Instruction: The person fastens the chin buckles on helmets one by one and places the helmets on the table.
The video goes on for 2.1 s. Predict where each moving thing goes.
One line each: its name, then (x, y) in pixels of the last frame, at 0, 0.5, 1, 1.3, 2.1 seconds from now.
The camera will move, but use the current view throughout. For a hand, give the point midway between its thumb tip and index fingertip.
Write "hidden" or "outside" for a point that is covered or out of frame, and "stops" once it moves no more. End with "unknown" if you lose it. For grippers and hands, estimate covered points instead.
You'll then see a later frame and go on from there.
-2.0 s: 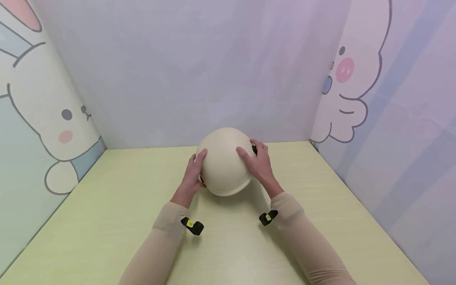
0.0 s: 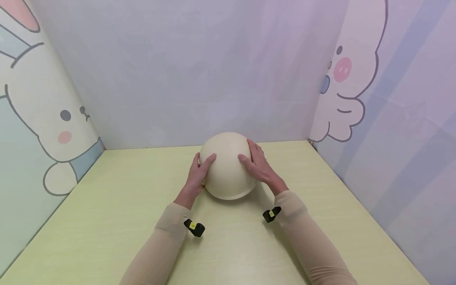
left hand: (206, 153) (208, 152) (212, 154) (213, 156) (214, 158)

